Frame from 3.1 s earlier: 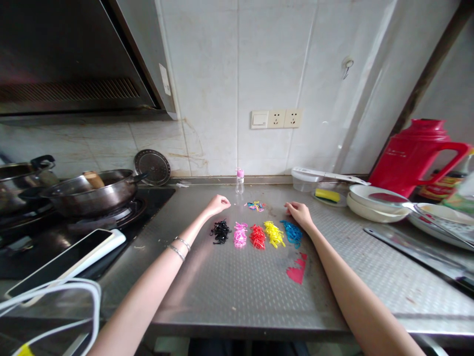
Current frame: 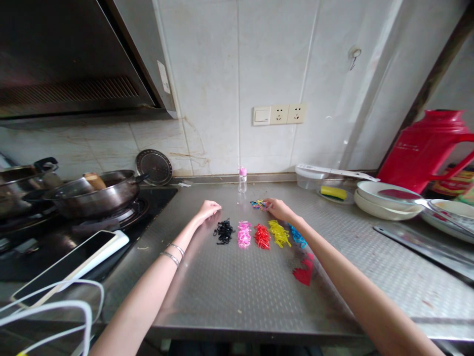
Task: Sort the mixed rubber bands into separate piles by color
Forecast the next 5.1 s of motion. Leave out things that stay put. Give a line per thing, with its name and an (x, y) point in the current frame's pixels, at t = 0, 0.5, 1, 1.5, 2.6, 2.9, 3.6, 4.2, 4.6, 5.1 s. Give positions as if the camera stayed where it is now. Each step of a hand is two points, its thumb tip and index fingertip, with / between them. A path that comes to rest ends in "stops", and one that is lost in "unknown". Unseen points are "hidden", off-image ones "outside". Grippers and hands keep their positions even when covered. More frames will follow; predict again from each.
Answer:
pink rubber band: hidden (263, 204) (246, 207) hidden hidden hidden hidden hidden hidden hidden
yellow rubber band: hidden hidden hidden hidden hidden (256, 205) (273, 220) hidden hidden hidden
left hand: (222, 208)/(221, 210) (222, 208)/(221, 210) (221, 208)/(221, 211) (222, 208)/(221, 210) (259, 206)/(255, 207) (256, 205)/(254, 207) (272, 221)/(272, 222) (236, 199)/(237, 202) (232, 203)/(232, 206) (232, 204)/(231, 208)
right hand: (268, 209)/(263, 203) (267, 208)/(263, 203) (254, 214)/(246, 208) (272, 202)/(267, 197) (290, 203)/(286, 200) (290, 203)/(286, 200) (290, 203)/(285, 201) (288, 203)/(285, 203) (280, 204)/(277, 204) (261, 209)/(259, 204)

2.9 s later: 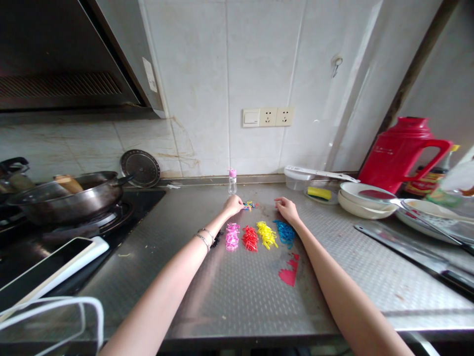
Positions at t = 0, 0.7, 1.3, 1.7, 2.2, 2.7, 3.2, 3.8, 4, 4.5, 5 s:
yellow rubber band: (245, 207) (261, 221) hidden hidden hidden hidden hidden hidden hidden hidden hidden
yellow rubber band: hidden hidden hidden hidden (249, 204) (251, 203) (260, 218) hidden hidden hidden hidden
left hand: (245, 207)/(244, 209) (260, 222)/(261, 223) (225, 201)/(226, 204) (221, 205)/(222, 209) (221, 206)/(221, 210) (222, 207)/(219, 211) (221, 207)/(218, 212) (240, 211)/(238, 211) (244, 210)/(243, 210) (240, 207)/(240, 209) (235, 214)/(236, 215)
right hand: (279, 204)/(274, 201) (278, 204)/(274, 202) (276, 205)/(273, 204) (268, 205)/(266, 205) (250, 210)/(248, 205) (257, 207)/(251, 202) (269, 221)/(261, 219) (278, 208)/(274, 208) stops

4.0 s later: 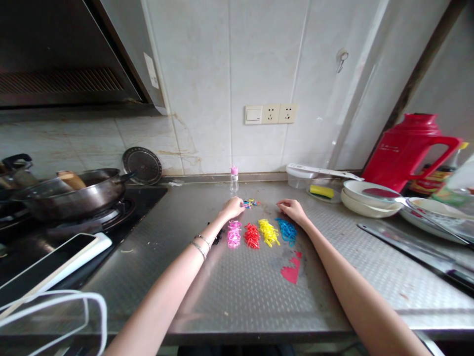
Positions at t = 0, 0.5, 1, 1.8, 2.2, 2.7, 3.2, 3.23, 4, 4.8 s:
pink rubber band: hidden hidden hidden hidden hidden hidden (248, 204) (248, 204) (233, 214) hidden
left hand: (245, 208)/(244, 208) (242, 205)/(242, 206) (237, 212)/(238, 213) (221, 206)/(219, 212) stops
right hand: (280, 206)/(277, 205) (281, 206)/(277, 206) (282, 206)/(277, 205) (282, 207)/(277, 206) (277, 207)/(273, 206) (253, 210)/(249, 207) (252, 206)/(248, 204) (252, 206)/(248, 203) (239, 219)/(232, 214) (279, 205)/(276, 203)

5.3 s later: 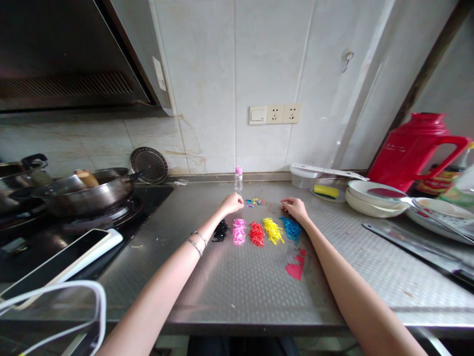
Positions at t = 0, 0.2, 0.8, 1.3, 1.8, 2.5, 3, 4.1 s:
pink rubber band: hidden (248, 206) (245, 202) (237, 218) hidden hidden hidden hidden
left hand: (244, 206)/(244, 207) (249, 206)/(247, 206) (244, 203)/(244, 204) (236, 218)/(237, 218) (232, 208)/(230, 209) (228, 206)/(227, 207) stops
right hand: (284, 205)/(280, 203) (285, 205)/(281, 203) (285, 204)/(281, 203) (284, 204)/(281, 204) (284, 204)/(281, 204) (269, 203)/(266, 202) unknown

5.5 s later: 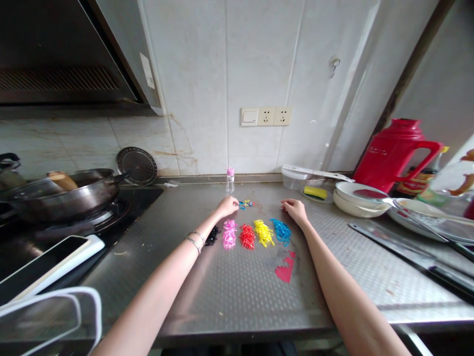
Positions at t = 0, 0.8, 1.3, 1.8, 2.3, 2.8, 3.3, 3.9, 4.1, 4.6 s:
yellow rubber band: (239, 204) (262, 212) hidden hidden hidden hidden hidden hidden hidden hidden
yellow rubber band: hidden hidden hidden hidden hidden hidden (246, 204) (256, 209) (260, 217) hidden
left hand: (237, 207)/(240, 206) (261, 211)/(263, 212) (250, 203)/(253, 202) (212, 204)/(215, 199) (212, 203)/(215, 200) (212, 204)/(217, 203) stops
right hand: (286, 204)/(281, 203) (285, 204)/(281, 203) (284, 203)/(281, 203) (284, 204)/(281, 204) (281, 205)/(278, 203) (254, 204)/(251, 203) (249, 205)/(249, 207) (259, 209)/(257, 209) (264, 216)/(261, 217) (271, 208)/(266, 207)

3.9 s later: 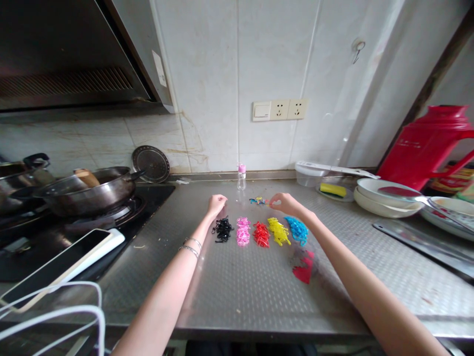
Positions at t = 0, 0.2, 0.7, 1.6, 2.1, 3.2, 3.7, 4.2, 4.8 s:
left hand: (224, 200)/(228, 201) (224, 200)/(228, 201) (225, 200)/(229, 201) (251, 205)/(247, 202) (249, 201)/(250, 203) (256, 201)/(258, 197) (222, 201)/(227, 198) stops
right hand: (273, 206)/(270, 206) (279, 214)/(275, 215) (285, 206)/(280, 204) (291, 204)/(286, 203) (291, 204)/(287, 204) (291, 204)/(287, 204) (291, 204)/(287, 204) (285, 203)/(281, 202) (268, 201)/(266, 196)

